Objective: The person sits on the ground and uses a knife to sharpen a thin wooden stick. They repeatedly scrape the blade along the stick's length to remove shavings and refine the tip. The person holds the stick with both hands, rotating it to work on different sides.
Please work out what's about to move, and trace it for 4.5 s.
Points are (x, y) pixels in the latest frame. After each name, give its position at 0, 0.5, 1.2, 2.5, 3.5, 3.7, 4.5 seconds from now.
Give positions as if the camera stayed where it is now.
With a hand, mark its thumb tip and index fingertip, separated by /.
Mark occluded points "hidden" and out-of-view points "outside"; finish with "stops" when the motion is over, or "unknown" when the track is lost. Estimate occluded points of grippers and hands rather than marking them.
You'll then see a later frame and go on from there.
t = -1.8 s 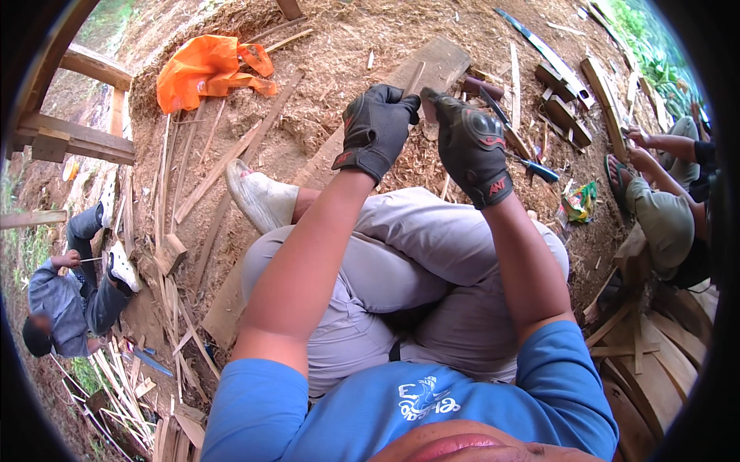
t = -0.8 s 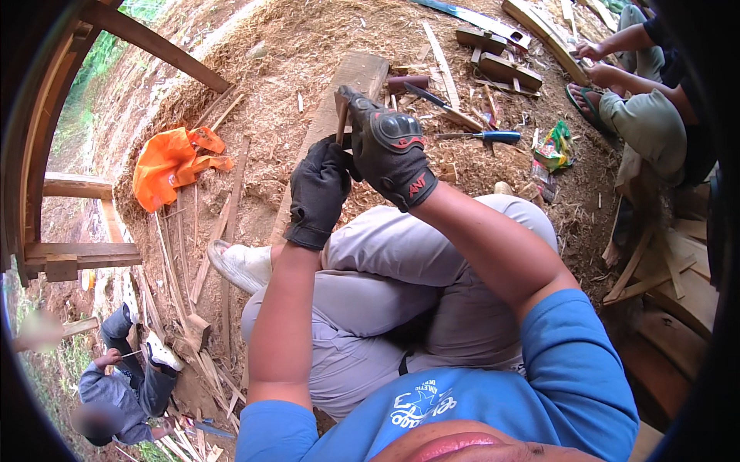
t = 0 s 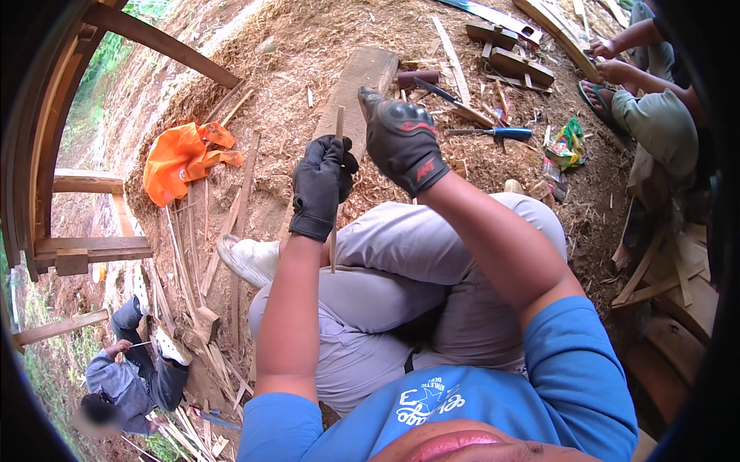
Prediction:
thin wooden stick: (336, 185) (329, 187) (332, 186) (344, 184) (338, 186) (341, 186) (370, 141)
dark brown piece of sandpaper: (365, 102) (331, 132) (338, 110) (329, 124) (323, 124) (327, 122) (387, 50)
left hand: (334, 141)/(347, 146) (328, 144)/(334, 149) (336, 146)/(345, 151) (336, 152)/(353, 152) (329, 144)/(338, 179) (333, 140)/(345, 171) (362, 157)/(380, 160)
right hand: (365, 120)/(366, 108) (352, 152)/(337, 120) (348, 115)/(340, 104) (351, 124)/(331, 109) (345, 138)/(337, 113) (352, 133)/(338, 114) (382, 81)/(373, 61)

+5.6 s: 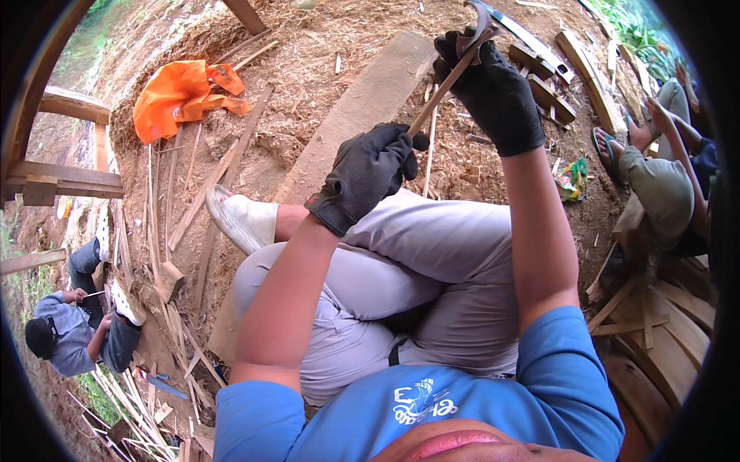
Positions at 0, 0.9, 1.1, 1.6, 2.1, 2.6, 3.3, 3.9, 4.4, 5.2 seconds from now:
thin wooden stick: (430, 106) (413, 92) (411, 94) (415, 93) (412, 88) (388, 86) (400, 88) (418, 102) (413, 93) (398, 82)
dark brown piece of sandpaper: (476, 29) (412, 58) (416, 46) (417, 50) (397, 77) (371, 86) (385, 83) (413, 84) (401, 88) (394, 73)
left hand: (404, 136)/(420, 146) (394, 125)/(406, 139) (390, 124)/(403, 144) (394, 124)/(406, 144) (389, 123)/(404, 141) (375, 118)/(385, 131) (385, 122)/(395, 141) (398, 129)/(407, 144) (399, 130)/(404, 135) (391, 113)/(398, 131)
right hand: (471, 57)/(451, 44) (411, 85)/(409, 82) (424, 69)/(412, 71) (425, 76)/(414, 70) (405, 109)/(402, 93) (384, 110)/(373, 107) (396, 105)/(381, 102) (417, 82)/(398, 86) (396, 102)/(393, 81) (391, 120)/(384, 92)

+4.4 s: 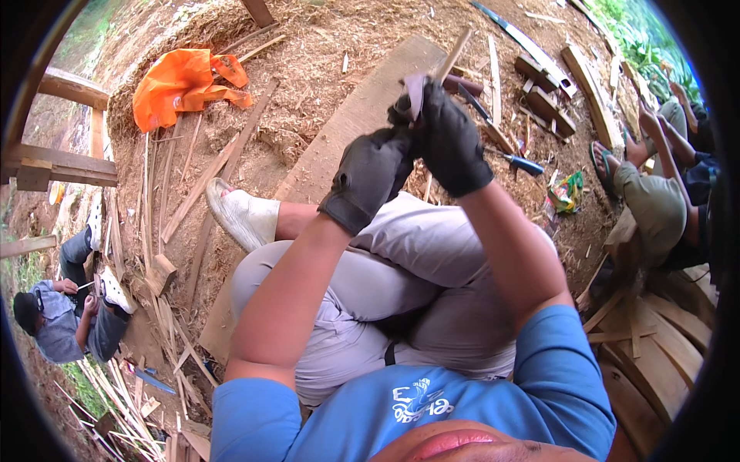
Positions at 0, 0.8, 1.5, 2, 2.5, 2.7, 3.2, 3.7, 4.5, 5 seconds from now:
thin wooden stick: (427, 99) (415, 88) (409, 87) (413, 87) (440, 90) (440, 99) (444, 108) (432, 89) (435, 104) (434, 105)
dark brown piece of sandpaper: (414, 94) (409, 78) (417, 83) (423, 83) (441, 73) (436, 80) (442, 77) (424, 77) (439, 67) (439, 63)
left hand: (411, 135)/(415, 141) (405, 118)/(411, 136) (393, 122)/(400, 131) (401, 119)/(412, 133) (418, 127)/(430, 136) (414, 135)/(422, 138) (417, 149)/(427, 151) (411, 125)/(421, 146) (414, 135)/(413, 142) (412, 134)/(412, 139)
right hand: (409, 107)/(406, 85) (402, 125)/(398, 96) (438, 86)/(417, 68) (409, 116)/(407, 102) (417, 101)/(423, 77) (437, 81)/(422, 74) (448, 80)/(437, 73) (421, 90)/(420, 66) (457, 59)/(432, 55) (452, 57)/(429, 55)

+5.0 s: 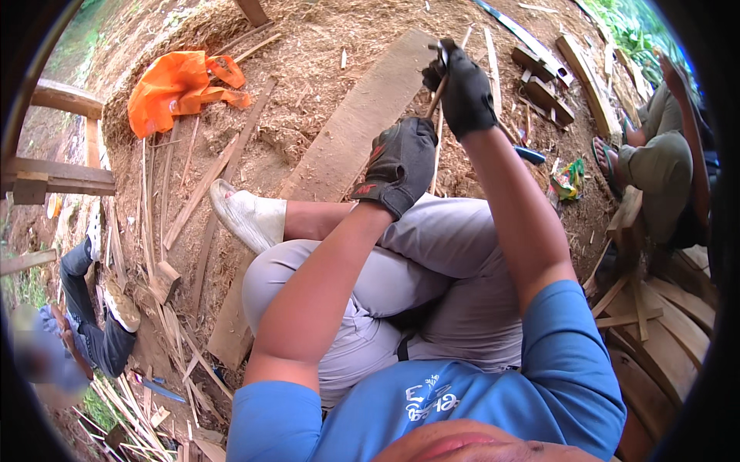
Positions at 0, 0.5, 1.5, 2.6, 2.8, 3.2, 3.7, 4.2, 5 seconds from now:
thin wooden stick: (438, 97) (436, 104) (416, 99) (430, 105) (445, 104) (452, 108) (400, 87) (445, 103) (398, 83)
dark brown piece of sandpaper: (441, 55) (436, 62) (396, 102) (429, 61) (457, 46) (470, 46) (383, 83) (458, 58) (383, 81)
left hand: (418, 127)/(418, 132) (415, 135)/(419, 143) (400, 132)/(404, 138) (408, 142)/(410, 142) (418, 145)/(421, 149) (425, 150)/(427, 156) (388, 112)/(387, 115) (432, 133)/(425, 148) (388, 107)/(387, 115)
right hand: (453, 49)/(430, 47) (443, 56)/(424, 54) (404, 97)/(398, 89) (445, 60)/(424, 52) (468, 42)/(449, 35) (480, 40)/(465, 34) (390, 79)/(377, 95) (471, 51)/(454, 44) (381, 83)/(378, 78)

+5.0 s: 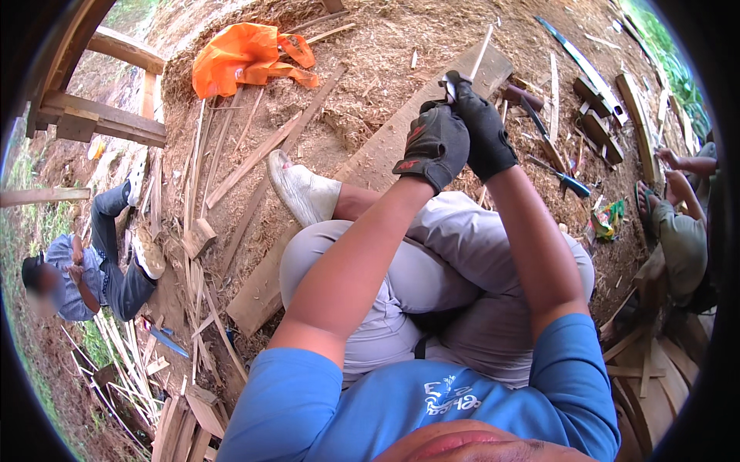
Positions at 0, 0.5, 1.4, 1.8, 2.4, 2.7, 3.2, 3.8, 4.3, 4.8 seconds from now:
thin wooden stick: (465, 92) (516, 129) (504, 112) (495, 115) (460, 91) (500, 120) (452, 91) (509, 120) (456, 87) (502, 114)
dark brown piece of sandpaper: (450, 88) (551, 85) (533, 68) (521, 70) (448, 89) (525, 72) (438, 85) (538, 71) (444, 82) (528, 71)
left hand: (452, 114)/(449, 120) (485, 165)/(478, 175) (473, 147)/(469, 155) (471, 142)/(465, 153) (447, 115)/(442, 118) (479, 142)/(470, 151) (440, 109)/(438, 119) (483, 148)/(476, 156) (444, 110)/(440, 119) (484, 136)/(474, 147)
right hand: (448, 89)/(446, 84) (557, 75)/(545, 72) (545, 61)/(527, 57) (528, 57)/(513, 61) (452, 84)/(436, 86) (539, 64)/(523, 59) (446, 76)/(430, 91) (545, 63)/(528, 61) (449, 76)/(433, 90) (541, 63)/(522, 59)

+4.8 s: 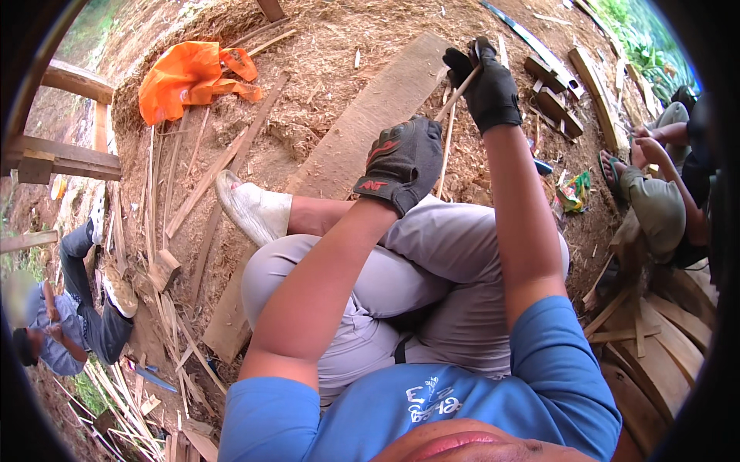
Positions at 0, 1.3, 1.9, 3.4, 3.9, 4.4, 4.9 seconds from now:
thin wooden stick: (451, 102) (423, 85) (451, 95) (405, 70) (442, 96) (421, 99) (411, 90)
dark brown piece of sandpaper: (475, 54) (439, 53) (490, 45) (404, 72) (481, 52) (465, 55) (435, 62)
left hand: (433, 127)/(425, 139) (409, 107)/(401, 122) (427, 122)/(418, 130) (393, 95)/(384, 110) (420, 120)/(409, 131) (400, 115)/(390, 130) (394, 109)/(383, 126)
right hand: (489, 44)/(468, 44) (452, 47)/(434, 43) (483, 44)/(477, 37) (391, 78)/(388, 77) (487, 47)/(476, 43) (466, 52)/(460, 46) (416, 74)/(413, 62)

